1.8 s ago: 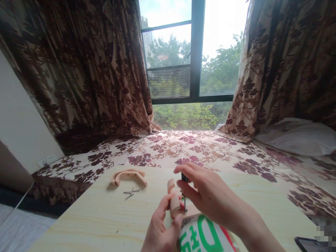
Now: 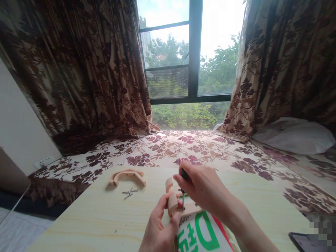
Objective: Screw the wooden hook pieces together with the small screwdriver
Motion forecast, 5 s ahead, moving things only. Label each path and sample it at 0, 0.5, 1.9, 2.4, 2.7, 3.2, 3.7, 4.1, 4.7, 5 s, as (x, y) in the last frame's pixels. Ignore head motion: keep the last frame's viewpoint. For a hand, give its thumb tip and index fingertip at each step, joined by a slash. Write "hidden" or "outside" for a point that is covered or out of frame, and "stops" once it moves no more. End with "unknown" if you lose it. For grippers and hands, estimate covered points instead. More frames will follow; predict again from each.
right hand: (178, 177)/(184, 182) (179, 174)/(187, 182) (177, 183)/(178, 186) (176, 183)/(179, 187) (175, 182)/(182, 186) (176, 178)/(187, 186) (176, 179)/(183, 185) (176, 180)/(178, 179) (177, 180)/(185, 184) (176, 182)/(182, 186)

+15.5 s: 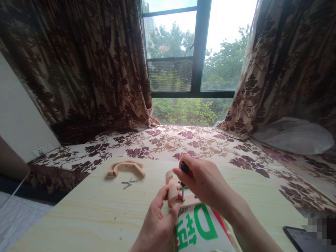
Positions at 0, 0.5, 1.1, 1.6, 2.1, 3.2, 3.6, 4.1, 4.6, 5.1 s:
left hand: (184, 199)/(182, 199) (185, 198)/(182, 200) (184, 198)/(182, 197) (184, 196)/(182, 197) (184, 196)/(181, 196) (184, 195)/(182, 196) (185, 196)/(183, 198) (184, 199)/(180, 192) stops
right hand: (176, 171)/(182, 173) (179, 172)/(187, 178) (178, 175)/(183, 178) (177, 173)/(185, 178) (177, 175)/(187, 180) (180, 175)/(186, 182) (179, 174)/(183, 177) (177, 175)/(185, 180) (179, 173)/(185, 175) (179, 170)/(188, 177)

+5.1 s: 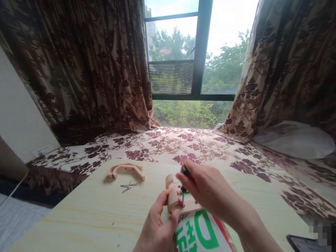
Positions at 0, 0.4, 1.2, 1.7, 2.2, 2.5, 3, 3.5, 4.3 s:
right hand: (179, 175)/(189, 181) (177, 176)/(186, 181) (179, 181)/(183, 186) (181, 179)/(185, 185) (181, 180)/(183, 182) (180, 177)/(186, 181) (181, 175)/(187, 181) (182, 178)/(188, 180) (183, 179)/(189, 183)

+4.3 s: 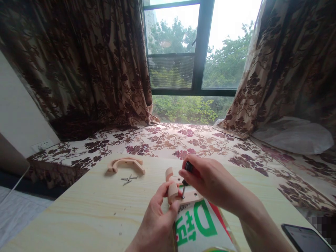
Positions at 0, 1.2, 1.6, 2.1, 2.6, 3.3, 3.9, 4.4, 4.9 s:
right hand: (183, 172)/(188, 176) (182, 169)/(187, 173) (182, 169)/(187, 174) (181, 171)/(188, 176) (183, 169)/(188, 174) (185, 168)/(186, 170) (181, 176)/(183, 181) (181, 174)/(181, 176) (183, 177)/(182, 182)

